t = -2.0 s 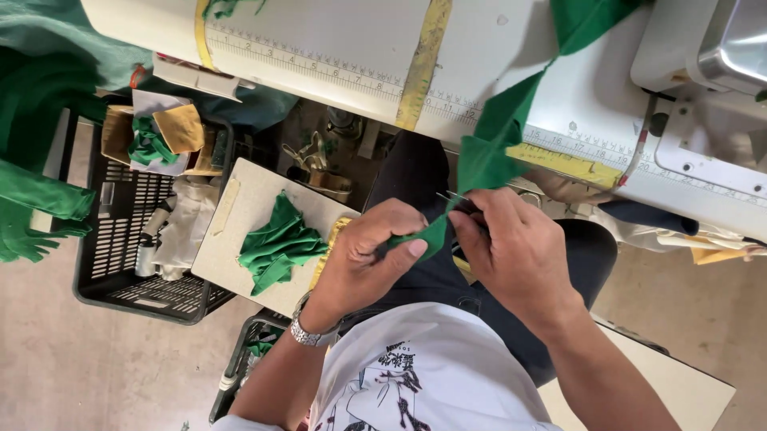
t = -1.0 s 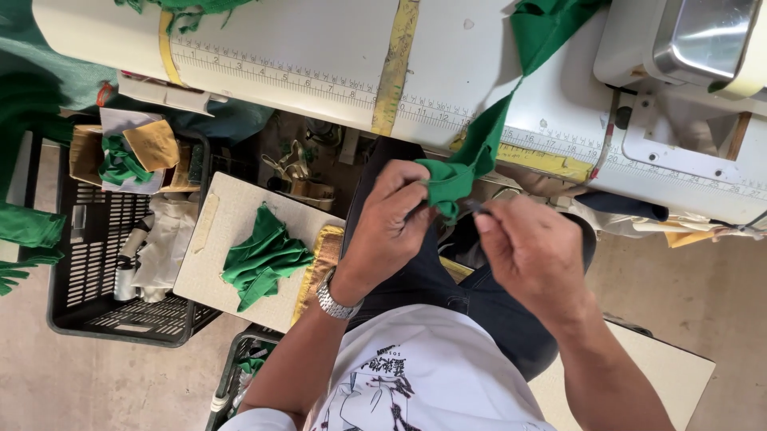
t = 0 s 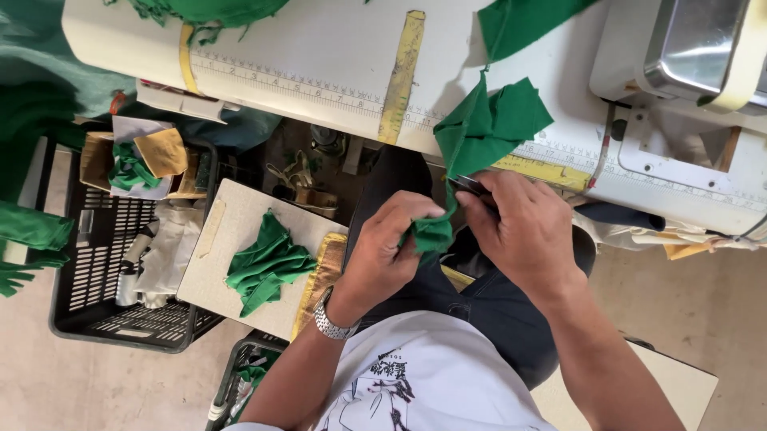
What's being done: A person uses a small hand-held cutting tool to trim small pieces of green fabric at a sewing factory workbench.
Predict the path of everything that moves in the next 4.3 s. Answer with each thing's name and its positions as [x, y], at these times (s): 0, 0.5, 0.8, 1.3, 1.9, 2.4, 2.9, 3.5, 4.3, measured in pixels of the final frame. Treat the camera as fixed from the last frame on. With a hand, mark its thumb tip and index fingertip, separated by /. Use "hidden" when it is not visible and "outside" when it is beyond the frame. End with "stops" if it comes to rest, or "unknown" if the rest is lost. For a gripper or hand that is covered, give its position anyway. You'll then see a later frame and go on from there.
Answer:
small black thread snips: [471, 188] [468, 210] [456, 207] [473, 189] [474, 158] [471, 159] [521, 122] [529, 180] [376, 244]
chain of stitched green fabric pieces: [491, 120] [480, 130] [485, 133] [521, 71] [528, 78] [526, 78] [525, 57] [502, 89] [471, 148]
bunch of green fabric pieces: [431, 233] [416, 242] [433, 223] [433, 219] [433, 218] [427, 218] [274, 252] hidden hidden
bunch of green fabric pieces: hidden hidden hidden hidden hidden hidden hidden [418, 233] [338, 232]
left hand: [429, 223]/[445, 203] [420, 236]/[426, 220] [430, 219]/[443, 168] [426, 218]/[446, 208] [422, 224]/[430, 201] [412, 229]/[422, 201] [285, 266]/[268, 244] [416, 210]/[433, 213] [350, 252]/[358, 254]
right hand: [461, 190]/[478, 183] [463, 212]/[475, 202] [451, 219]/[462, 206] [466, 194]/[476, 181] [477, 166]/[490, 166] [475, 168]/[487, 172] [516, 146]/[531, 127] [504, 184]/[513, 169] [381, 255]/[383, 240]

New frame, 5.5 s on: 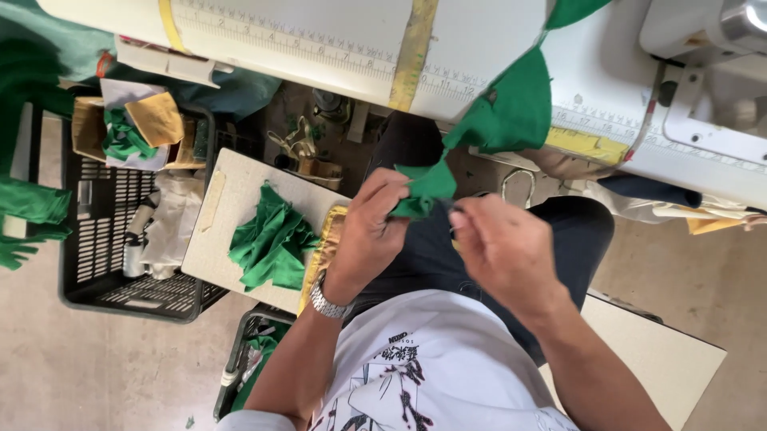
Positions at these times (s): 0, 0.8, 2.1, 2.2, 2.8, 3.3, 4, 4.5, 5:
small black thread snips: [453, 208] [481, 204] [524, 140] [504, 129] [562, 82] [454, 236] [457, 214] [474, 165] [559, 67]
chain of stitched green fabric pieces: [512, 108] [539, 69] [563, 33] [562, 30] [561, 35] [552, 62] [554, 27] [542, 48] [533, 50]
bunch of green fabric pieces: [419, 192] [427, 236] [453, 174] [452, 182] [276, 230] hidden hidden hidden hidden
bunch of green fabric pieces: hidden hidden hidden hidden hidden [433, 215] [460, 198] [432, 219] [272, 234]
left hand: [409, 200]/[415, 194] [428, 238]/[435, 229] [467, 173]/[469, 160] [466, 175]/[468, 165] [286, 234]/[264, 217] [439, 185]/[451, 172] [467, 194]/[479, 174] [426, 217]/[440, 215] [289, 248]/[285, 229]
right hand: [456, 214]/[458, 209] [474, 209]/[488, 206] [518, 148]/[536, 141] [503, 141]/[516, 137] [553, 101]/[576, 91] [442, 244]/[449, 213] [467, 224]/[465, 213] [481, 177]/[489, 174] [545, 81]/[582, 48]

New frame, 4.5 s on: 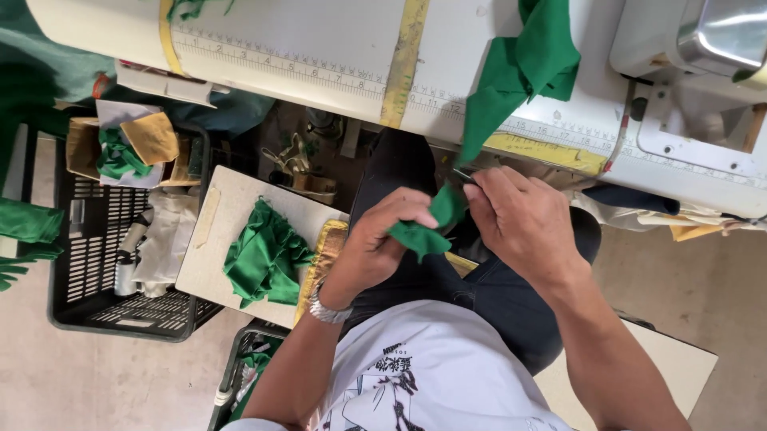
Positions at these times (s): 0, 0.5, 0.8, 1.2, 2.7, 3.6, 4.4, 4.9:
small black thread snips: [465, 177] [542, 85] [554, 139] [514, 223] [477, 219] [504, 174] [482, 243] [471, 153]
chain of stitched green fabric pieces: [524, 69] [515, 70] [513, 93] [515, 139] [546, 77] [541, 68] [555, 48] [539, 63]
bunch of green fabric pieces: [427, 230] [269, 249] [265, 264] stops
bunch of green fabric pieces: hidden hidden hidden [452, 216] [454, 214] [448, 192] [462, 207] [443, 214]
left hand: [421, 228]/[435, 226] [286, 263]/[282, 244] [366, 222]/[360, 198] [449, 194]/[454, 185] [449, 217]/[461, 204] [443, 203]/[465, 190] [465, 207]/[474, 194] [458, 234]/[459, 219]
right hand: [472, 189]/[480, 186] [529, 98]/[562, 67] [524, 146]/[549, 155] [496, 229]/[513, 208] [483, 225]/[487, 222] [499, 178]/[515, 171] [471, 244]/[474, 227] [474, 166]/[482, 157]

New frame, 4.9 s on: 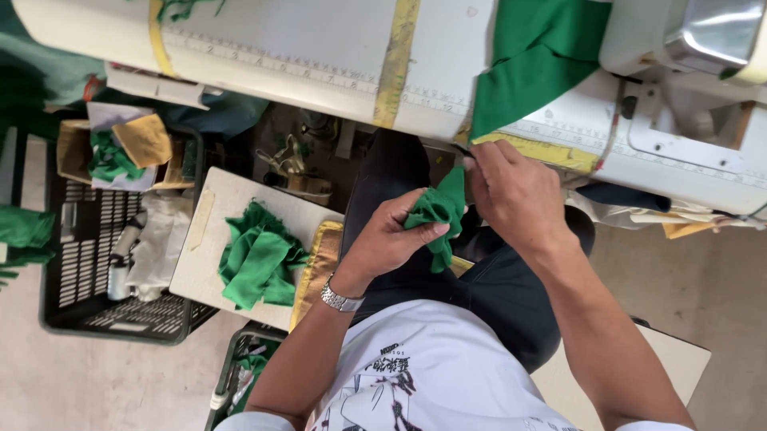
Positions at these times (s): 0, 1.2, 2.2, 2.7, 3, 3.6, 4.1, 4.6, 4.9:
small black thread snips: [466, 152] [525, 169] [472, 188] [478, 169] [509, 172] [467, 172] [497, 160] [452, 177] [479, 170]
chain of stitched green fabric pieces: [533, 62] [544, 73] [536, 49] [528, 69] [521, 90] [500, 114] [527, 38] stops
bunch of green fabric pieces: hidden [443, 210] [453, 178] [457, 212] [462, 182] [441, 189] [420, 184] [416, 196] [441, 182]
left hand: [453, 233]/[455, 218] [442, 179]/[449, 174] [442, 187]/[442, 177] [443, 204]/[448, 161] [463, 178]/[478, 164] [442, 182]/[445, 130] [397, 197]/[421, 171] [414, 200]/[420, 156] [435, 182]/[447, 153]
right hand: [469, 165]/[478, 156] [498, 171]/[516, 138] [476, 198]/[479, 191] [477, 177]/[489, 166] [516, 183]/[517, 176] [467, 182]/[476, 168] [495, 172]/[517, 170] [449, 184]/[458, 176] [478, 179]/[485, 175]

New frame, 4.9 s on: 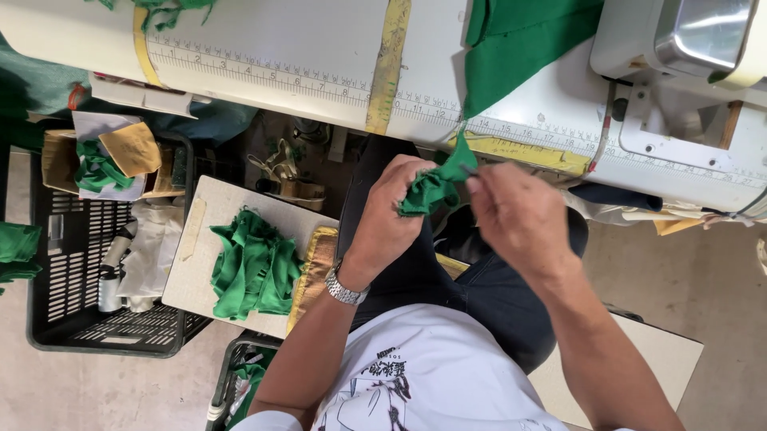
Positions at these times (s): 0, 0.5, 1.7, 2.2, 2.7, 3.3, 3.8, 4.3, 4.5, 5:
small black thread snips: [471, 174] [474, 137] [491, 187] [446, 182] [480, 31] [453, 127] [437, 98] [408, 131] [404, 135] [406, 128]
chain of stitched green fabric pieces: [518, 46] [524, 38] [493, 73] [486, 84] [456, 97] [481, 73] stops
bunch of green fabric pieces: [434, 187] [413, 208] hidden hidden hidden hidden hidden hidden hidden hidden
bunch of green fabric pieces: hidden hidden [432, 205] [418, 197] [403, 180] [391, 154] [383, 160] [372, 161] [367, 159] [384, 171]
left hand: [428, 187]/[439, 158] [407, 222]/[416, 204] [435, 183]/[442, 173] [426, 189]/[421, 136] [384, 160]/[396, 171] [384, 133]/[376, 112] [377, 137]/[376, 110] [370, 138]/[365, 106] [362, 146]/[358, 117] [394, 151]/[386, 106]
right hand: [471, 183]/[478, 178] [484, 145]/[492, 143] [482, 202]/[492, 180] [449, 190]/[457, 179] [477, 51]/[490, 41] [448, 143]/[457, 128] [428, 110]/[429, 109] [410, 144]/[414, 135] [407, 150]/[409, 133] [404, 141]/[406, 123]

